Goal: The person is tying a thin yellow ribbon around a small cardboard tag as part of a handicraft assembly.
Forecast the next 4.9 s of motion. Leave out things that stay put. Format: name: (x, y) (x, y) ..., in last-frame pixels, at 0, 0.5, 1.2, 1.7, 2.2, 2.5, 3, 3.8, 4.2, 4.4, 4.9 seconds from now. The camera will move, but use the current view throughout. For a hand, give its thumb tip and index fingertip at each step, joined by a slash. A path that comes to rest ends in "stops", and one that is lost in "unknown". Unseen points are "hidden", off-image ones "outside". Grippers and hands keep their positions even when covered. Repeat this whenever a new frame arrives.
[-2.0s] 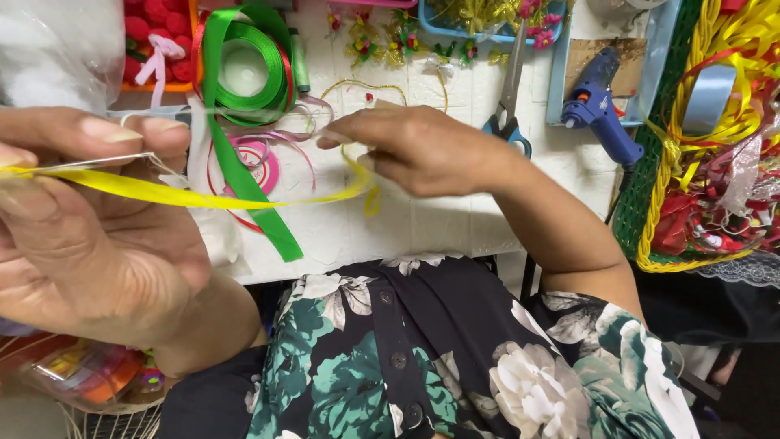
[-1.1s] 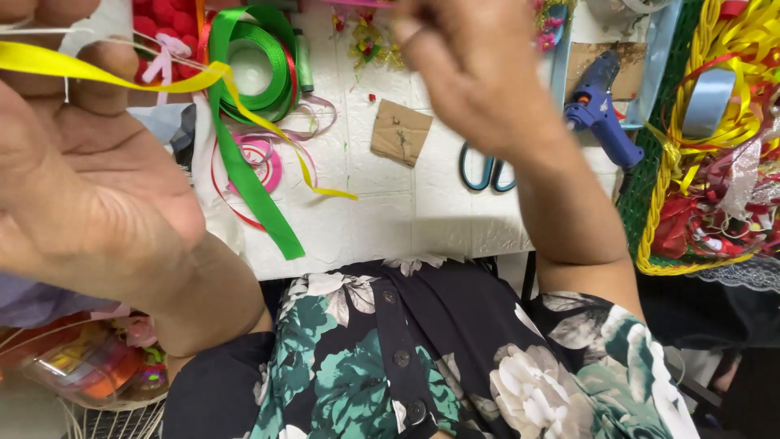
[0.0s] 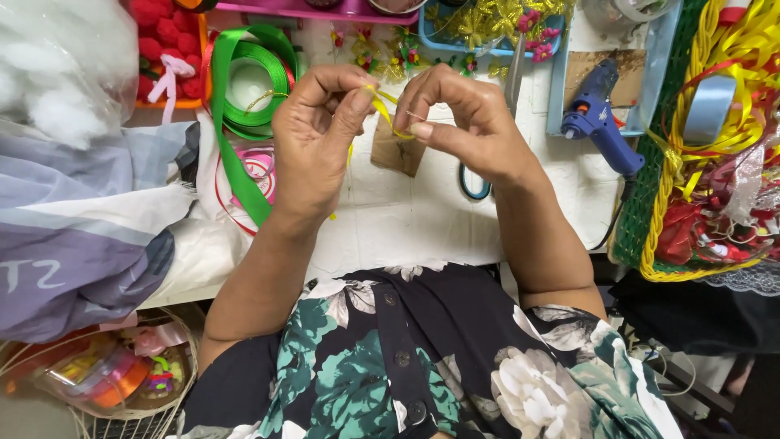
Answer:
thin yellow ribbon: (384, 112) (357, 128) (351, 128) (343, 166) (350, 206) (365, 198) (365, 198) (378, 212) (376, 192) stops
sewing needle with white thread: (408, 113) (437, 82) (366, 97) (344, 79) (387, 103) (398, 116) (400, 116) (417, 115) (631, 114) (733, 127) hidden
left hand: (365, 92)/(362, 89) (351, 96)/(348, 94) (346, 90)/(343, 92) (321, 75)/(322, 76) (367, 97)/(367, 96) (385, 107)/(380, 101) (390, 116)/(391, 113) (393, 120)/(393, 125) (379, 107)/(380, 112) (375, 104)/(375, 107) (361, 97)/(364, 95)
right hand: (410, 125)/(416, 128) (449, 78)/(452, 78) (479, 87)/(471, 39) (380, 206)/(380, 200) (431, 169)/(425, 158) (414, 122)/(421, 131) (409, 115)/(408, 133) (444, 85)/(444, 93) (745, 70)/(717, 96) outside/(772, 160) unknown

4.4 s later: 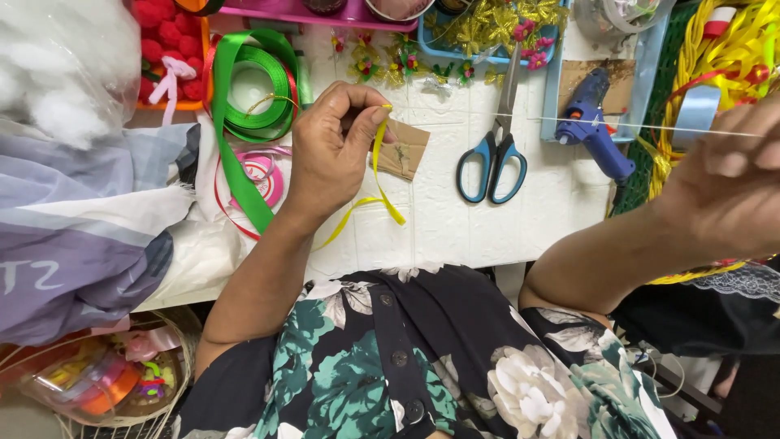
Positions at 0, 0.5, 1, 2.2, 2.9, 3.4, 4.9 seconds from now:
thin yellow ribbon: (381, 193) (377, 192) (388, 191) (400, 189) (396, 190) (402, 188) (398, 181)
sewing needle with white thread: (725, 133) hidden hidden (407, 115) (404, 110) hidden hidden
left hand: (382, 106)/(382, 109) (368, 99)/(371, 97) (383, 106)/(385, 101) (397, 117)/(398, 109) (391, 110)/(394, 107) (389, 110)/(396, 106) (395, 110)/(397, 100)

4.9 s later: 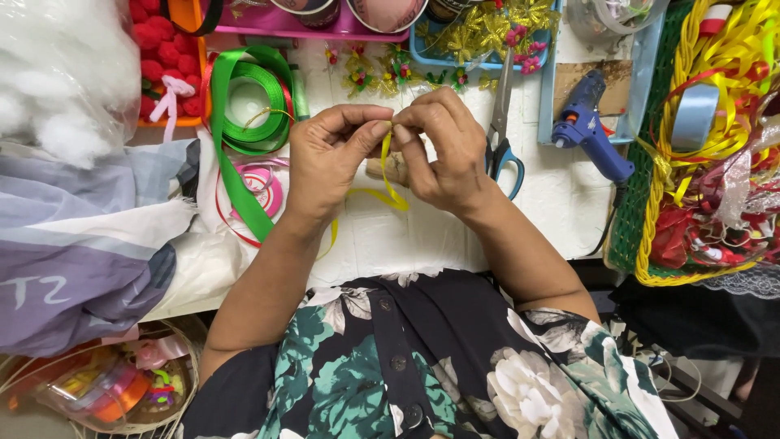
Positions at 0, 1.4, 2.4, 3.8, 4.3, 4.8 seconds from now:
thin yellow ribbon: (390, 190) (401, 184) (394, 174) (397, 176) stops
sewing needle with white thread: hidden hidden (415, 101) (403, 132) stops
right hand: (402, 123)/(395, 125) (407, 119)/(412, 127) (425, 119)/(427, 43) (418, 131)/(413, 137) stops

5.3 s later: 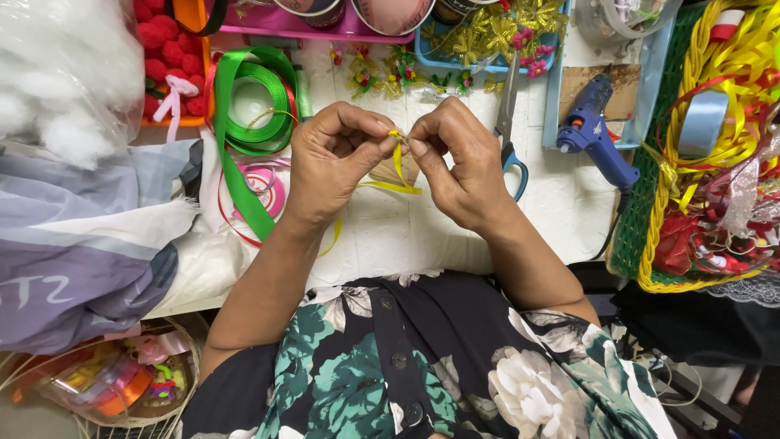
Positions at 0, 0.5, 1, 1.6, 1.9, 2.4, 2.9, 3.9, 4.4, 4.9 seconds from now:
thin yellow ribbon: (403, 182) (401, 186) (405, 198) (402, 184) (403, 187) (416, 208) (416, 210) stops
left hand: (394, 143)/(381, 129) (394, 145)/(385, 115) (394, 169)/(394, 160) (390, 162)/(397, 163) (392, 159)/(397, 163) (413, 168)/(413, 175) (418, 169)/(414, 180) (406, 167)/(406, 163) stops
right hand: (415, 137)/(412, 146) (413, 141)/(412, 150) (412, 165)/(412, 175) (412, 158)/(409, 165) (408, 153)/(407, 156) (420, 163)/(417, 164) (422, 162)/(417, 165) (419, 162)/(418, 164) stops

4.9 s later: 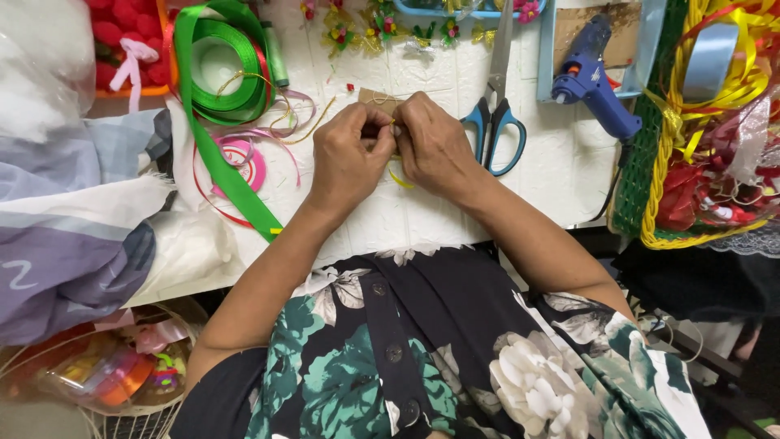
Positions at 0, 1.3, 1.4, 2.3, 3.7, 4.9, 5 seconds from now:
thin yellow ribbon: (400, 180) (385, 157) (388, 164) (374, 151) (378, 146) (366, 145) (367, 147)
left hand: (387, 129)/(385, 127) (369, 118)/(356, 113) (360, 122)/(347, 116) (358, 107)/(361, 107) (356, 100)/(343, 92) (362, 113)/(362, 97) (360, 111)/(362, 96)
right hand: (398, 122)/(397, 126) (411, 109)/(398, 106) (418, 107)/(405, 101) (374, 92)/(382, 104) unknown

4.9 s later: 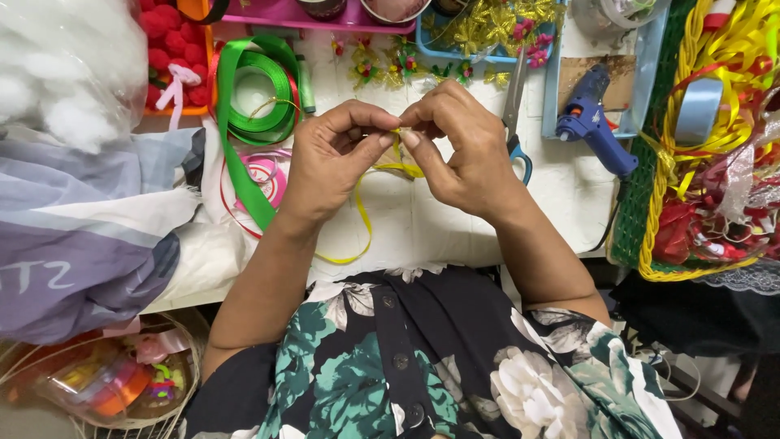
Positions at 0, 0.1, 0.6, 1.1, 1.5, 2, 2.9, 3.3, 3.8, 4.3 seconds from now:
thin yellow ribbon: (396, 167) (396, 169) (398, 176) (394, 169) (398, 177) (393, 174) (384, 181) stops
sewing needle with white thread: hidden hidden hidden (410, 120) hidden hidden (407, 134) (400, 134) (400, 130) (401, 126)
left hand: (393, 138)/(394, 124) (391, 136)/(394, 123) (389, 137)/(379, 109) (386, 134)/(371, 109) (397, 132)/(391, 121) (380, 121)/(377, 108) (382, 131)/(382, 119) (388, 131)/(388, 119) stops
right hand: (408, 129)/(406, 126) (405, 127)/(406, 126) (405, 124)/(401, 126) (409, 127)/(402, 139) (410, 126)/(405, 136) (435, 113)/(410, 99) (429, 136)/(417, 133) (416, 135)/(408, 132) (411, 132)/(404, 135) (418, 133)/(409, 134)

